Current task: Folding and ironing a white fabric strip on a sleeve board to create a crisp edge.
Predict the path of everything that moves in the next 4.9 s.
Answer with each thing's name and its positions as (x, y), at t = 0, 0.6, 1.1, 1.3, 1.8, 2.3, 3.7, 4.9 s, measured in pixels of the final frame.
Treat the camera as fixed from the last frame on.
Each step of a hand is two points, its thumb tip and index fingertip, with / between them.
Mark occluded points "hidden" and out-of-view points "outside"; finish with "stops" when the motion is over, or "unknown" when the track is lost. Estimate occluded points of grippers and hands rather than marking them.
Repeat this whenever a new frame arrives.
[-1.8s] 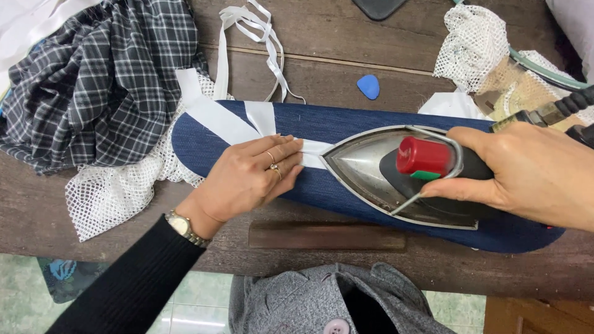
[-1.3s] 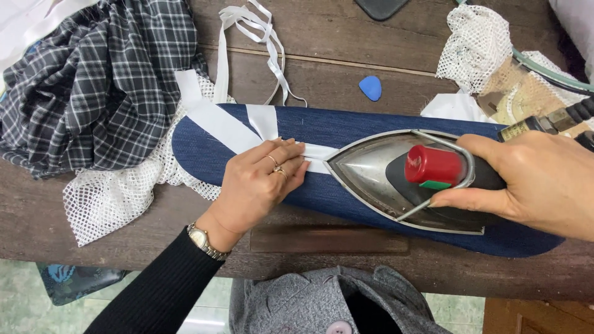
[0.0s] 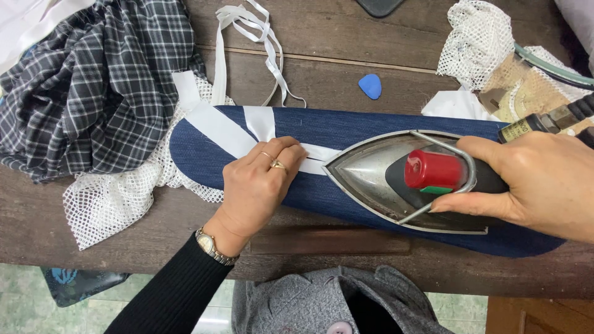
steam iron with red knob: (423, 182) (423, 182) (422, 181) (422, 181) (412, 177) (404, 178) (425, 189) (498, 203)
long white fabric strip: (316, 159) (315, 158) (315, 158) (315, 158) (307, 158) (300, 161) (303, 171) (304, 143)
long wooden pressing block: (330, 242) (330, 242) (330, 242) (330, 242) (330, 242) (330, 242) (330, 242) (300, 258)
left hand: (298, 144)/(297, 151) (298, 153)/(301, 148) (295, 155)/(296, 153) (293, 157)/(299, 148) (300, 152)/(297, 149) (294, 180)/(283, 178) (266, 161)/(274, 161) (270, 281)/(278, 232)
right hand: (441, 209)/(469, 159) (441, 209)/(468, 153) (440, 207)/(465, 151) (438, 207)/(468, 154) (417, 197)/(476, 169) (402, 194)/(443, 158) (424, 193)/(468, 170) (520, 213)/(541, 191)

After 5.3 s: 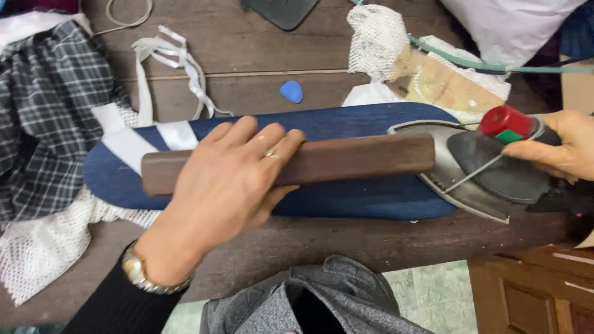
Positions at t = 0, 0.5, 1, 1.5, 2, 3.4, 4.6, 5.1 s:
steam iron with red knob: (487, 167) (493, 126) outside outside (285, 9) stops
long white fabric strip: (172, 139) (172, 139) (172, 139) (172, 139) (172, 139) (387, 159) (328, 154) (257, 105)
long wooden pressing block: (290, 163) (326, 156) (327, 154) (329, 157) (245, 269) (211, 268) stops
left hand: (289, 190)/(295, 138) (324, 180)/(330, 137) (327, 146)/(327, 145) (320, 191)/(334, 140) (240, 297)/(249, 242) (321, 148)/(346, 131) (264, 170)/(262, 127) (190, 16)/(220, 11)
right hand: (504, 149)/(533, 160) (500, 85)/(533, 112) outside outside (369, 141)/(369, 137) (521, 196)/(517, 184) (450, 131)/(439, 134) (315, 206)/(269, 181)

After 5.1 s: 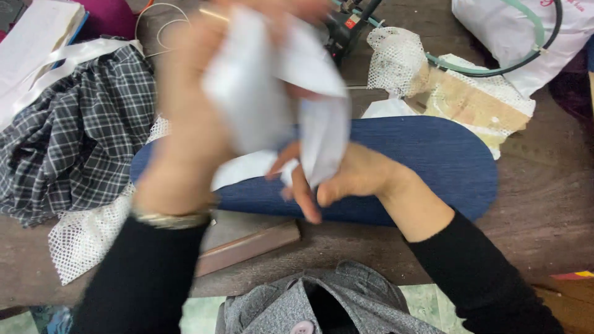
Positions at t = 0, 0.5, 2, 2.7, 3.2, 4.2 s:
long white fabric strip: (278, 111) hidden (254, 162) stops
right hand: (323, 196)/(286, 177) (418, 161)/(412, 157) (379, 152)/(380, 150) (360, 155)/(362, 145) (375, 147)/(376, 145) (375, 147)/(376, 145)

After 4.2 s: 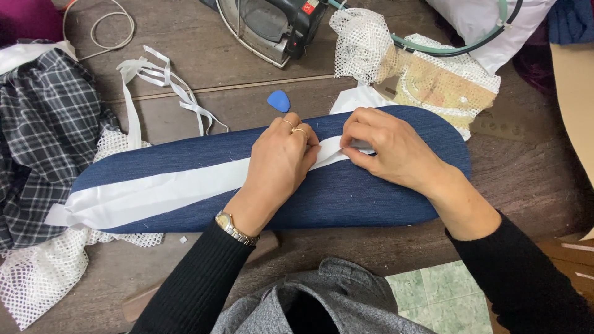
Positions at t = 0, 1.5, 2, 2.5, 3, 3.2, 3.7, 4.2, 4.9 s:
left hand: (310, 148)/(309, 147) (315, 143)/(312, 147) (316, 150)/(313, 152) (320, 146)/(316, 151) (328, 141)/(326, 137) (328, 141)/(326, 139) (327, 143)/(325, 143) (327, 143)/(326, 143) (347, 170)/(337, 142)

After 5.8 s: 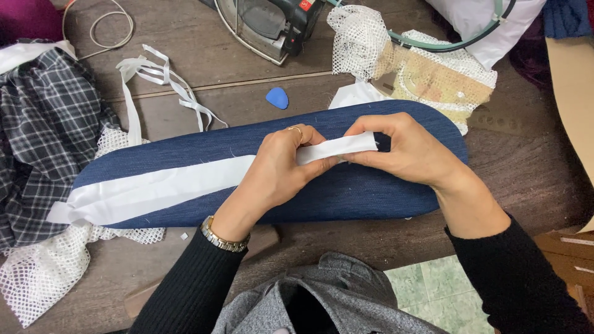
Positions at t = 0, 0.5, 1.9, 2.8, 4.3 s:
long white fabric strip: (213, 177) (208, 178) (247, 175) (251, 175) (218, 191)
left hand: (332, 161)/(326, 151) (304, 165)/(304, 161) (257, 175)/(254, 172) (247, 174)/(247, 166) (314, 194)/(339, 164)
right hand: (348, 158)/(343, 143) (352, 148)/(350, 145) (358, 169)/(359, 172) (357, 169)/(358, 169) (363, 151)/(369, 154)

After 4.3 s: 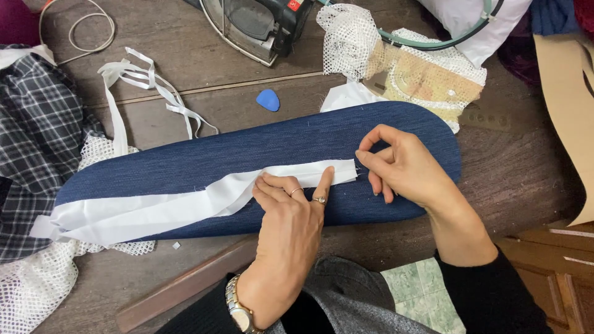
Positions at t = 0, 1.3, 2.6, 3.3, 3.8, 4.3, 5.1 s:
steam iron with red knob: (255, 22) (250, 15) (452, 186) (444, 191) (467, 186) (433, 190) (373, 183)
long white fabric strip: (209, 201) (196, 211) (196, 212) (196, 211) (197, 211) (194, 210) (184, 211)
left hand: (308, 201)/(333, 169) (336, 172)/(279, 180) (308, 194)/(346, 166) (306, 204)/(331, 170) (304, 211)/(326, 175) (303, 211)/(326, 175) (275, 223)/(264, 180)
right hand: (357, 156)/(363, 159) outside (482, 186)/(480, 164) (463, 199)/(466, 178) (492, 192)/(489, 165) (455, 199)/(459, 173) (392, 201)/(414, 165)

